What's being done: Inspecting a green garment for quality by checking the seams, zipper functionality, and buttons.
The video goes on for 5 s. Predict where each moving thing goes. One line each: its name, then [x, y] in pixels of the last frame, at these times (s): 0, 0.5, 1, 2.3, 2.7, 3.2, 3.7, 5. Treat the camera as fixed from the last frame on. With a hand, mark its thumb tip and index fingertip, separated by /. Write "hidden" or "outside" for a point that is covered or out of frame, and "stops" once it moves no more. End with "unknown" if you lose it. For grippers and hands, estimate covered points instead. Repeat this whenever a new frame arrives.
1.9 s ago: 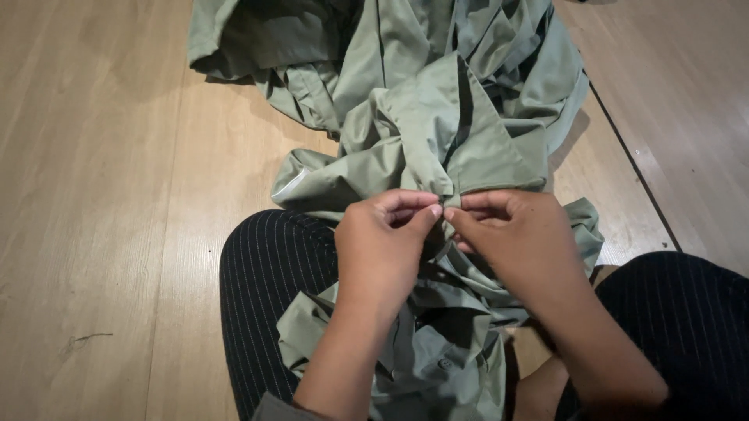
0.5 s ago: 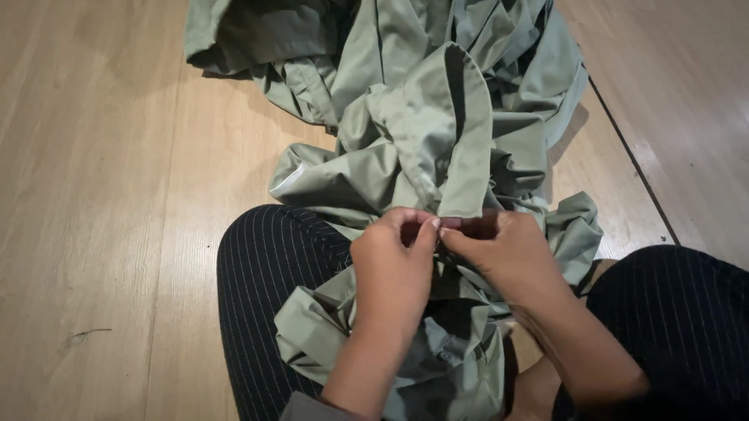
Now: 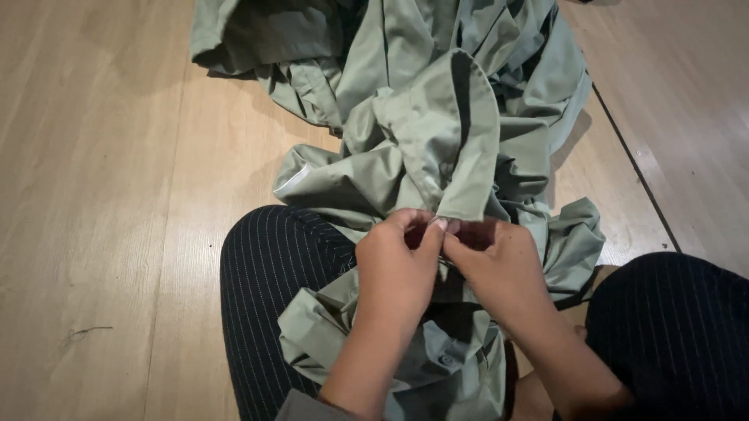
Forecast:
green button-up shirt: [435, 208] [445, 200] [445, 200] [457, 197] [461, 215] [438, 228] [433, 229] [432, 218]
left hand: [438, 224]/[432, 223] [429, 211]/[432, 210] [443, 217]/[435, 219] [472, 223]/[467, 222] [482, 269]/[461, 218] [378, 261]/[389, 240] [399, 243]/[406, 210] [439, 240]/[429, 223]
right hand: [436, 229]/[449, 259] [442, 228]/[443, 227] [446, 219]/[452, 220] [523, 146]/[500, 141] [477, 181]/[478, 191] [547, 139]/[550, 144] [447, 246]/[464, 231] [427, 215]/[424, 217]

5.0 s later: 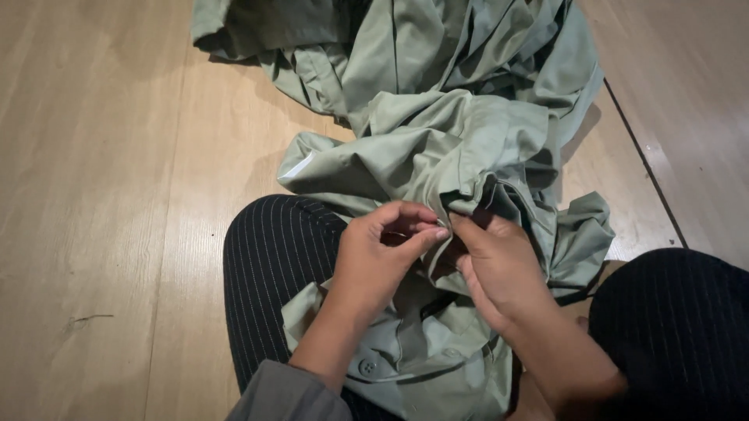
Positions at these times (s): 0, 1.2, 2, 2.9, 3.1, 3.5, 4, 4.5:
green button-up shirt: [442, 210] [463, 219] [452, 231] [471, 250] [477, 258] [475, 255] [464, 258] [465, 257]
left hand: [449, 233]/[439, 215] [459, 217]/[460, 219] [450, 206]/[454, 203] [439, 228]/[446, 213] [442, 236]/[447, 228] [460, 218]/[451, 217] [456, 218]/[449, 225] [459, 223]/[461, 206]
right hand: [437, 207]/[434, 209] [467, 218]/[481, 213] [473, 210]/[509, 211] [470, 211]/[506, 202] [469, 221]/[497, 215] [472, 218]/[507, 219] [470, 220]/[493, 221] [471, 216]/[489, 205]

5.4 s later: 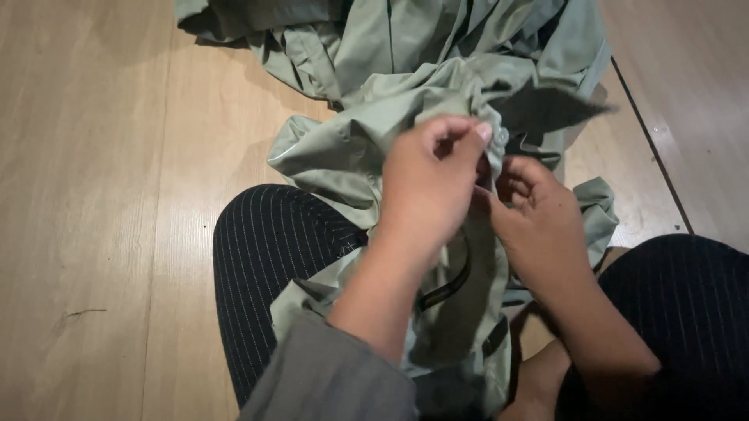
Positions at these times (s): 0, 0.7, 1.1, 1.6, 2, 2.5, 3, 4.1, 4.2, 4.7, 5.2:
green button-up shirt: [474, 234] [485, 239] [463, 237] [431, 232] [482, 238] [459, 169] [461, 187] [452, 199] [452, 196] [457, 200] [457, 206]
left hand: [483, 127]/[490, 135] [490, 210]/[472, 196] [452, 197]/[451, 185] [405, 167]/[402, 167] [482, 215]/[480, 134] [499, 210]/[493, 204] [443, 234]/[444, 220] [443, 214]/[451, 216] [447, 208]/[449, 217] [459, 225]/[465, 232] [467, 226]/[450, 237]
right hand: [473, 191]/[479, 168] [489, 184]/[503, 166] [469, 214]/[472, 183] [464, 220]/[459, 208] [502, 199]/[483, 188] [516, 200]/[507, 173] [474, 239]/[474, 220] [467, 216]/[478, 212] [470, 216]/[474, 212] [478, 227]/[477, 202] [469, 236]/[478, 214]

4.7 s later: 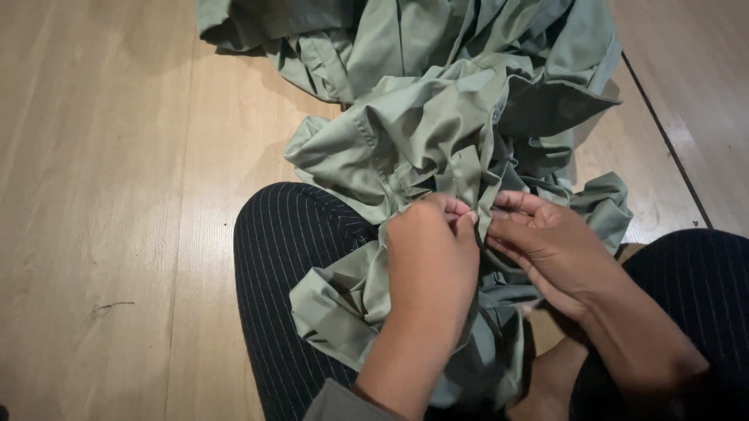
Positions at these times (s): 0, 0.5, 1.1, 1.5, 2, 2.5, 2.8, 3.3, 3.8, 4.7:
green button-up shirt: [466, 193] [465, 199] [457, 208] [454, 206] [450, 215] [456, 225] [456, 224] [453, 221] [443, 215] [457, 225]
left hand: [467, 217]/[474, 224] [475, 218]/[459, 229] [442, 221]/[437, 218] [451, 227]/[444, 230] [441, 236]/[434, 236] [452, 236]/[445, 225] [460, 238]/[448, 226] [442, 232]/[440, 229] [435, 240]/[428, 240] [452, 241]/[443, 233]
right hand: [486, 219]/[485, 196] [478, 229]/[486, 207] [463, 237]/[480, 210] [467, 232]/[482, 217] [455, 238]/[475, 219] [474, 229]/[488, 204] [467, 251]/[483, 207] [468, 246]/[478, 209] [455, 242]/[466, 215] [473, 236]/[481, 234]

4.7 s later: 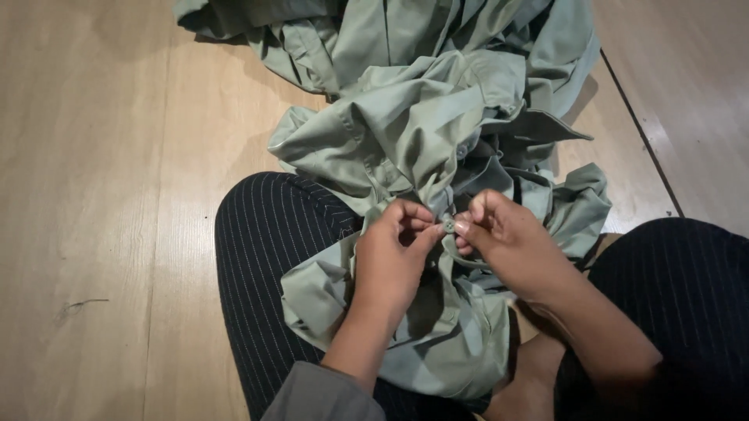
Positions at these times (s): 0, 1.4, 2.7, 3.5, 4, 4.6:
green button-up shirt: [445, 213] [445, 212] [461, 177] [468, 165] [457, 179] [453, 199]
left hand: [440, 229]/[431, 221] [426, 175]/[434, 185] [476, 218]/[462, 228] [403, 50]/[412, 57] [428, 195]/[431, 187] [464, 256]/[452, 262]
right hand: [460, 225]/[469, 222] [464, 267]/[444, 236] [519, 104]/[542, 140] [505, 197]/[518, 160] [494, 238]/[474, 220] [490, 276]/[496, 222]

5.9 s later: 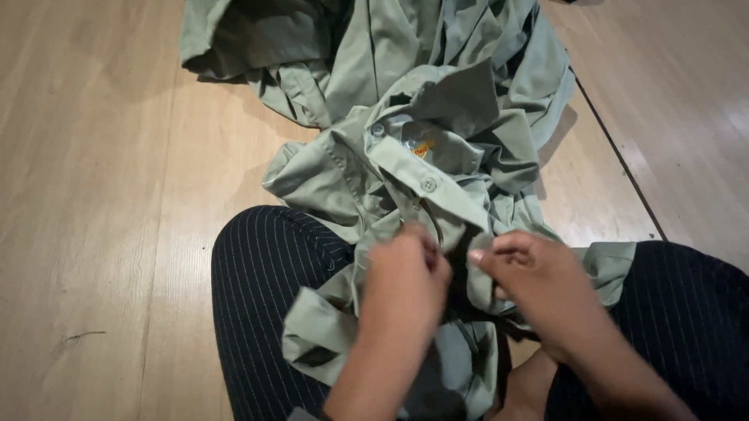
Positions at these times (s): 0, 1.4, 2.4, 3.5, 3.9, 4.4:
green button-up shirt: [445, 222] [440, 227] [436, 235] [437, 233] [435, 231] [449, 235]
left hand: [439, 263]/[436, 264] [445, 265]/[452, 259] [438, 265]/[442, 277] [448, 277]/[441, 274] [449, 253]/[441, 275] [440, 217]/[424, 261]
right hand: [472, 257]/[475, 260] [467, 265]/[464, 261] [451, 277]/[469, 265] [468, 277]/[479, 272] [452, 311]/[458, 268] [466, 283]/[493, 306]

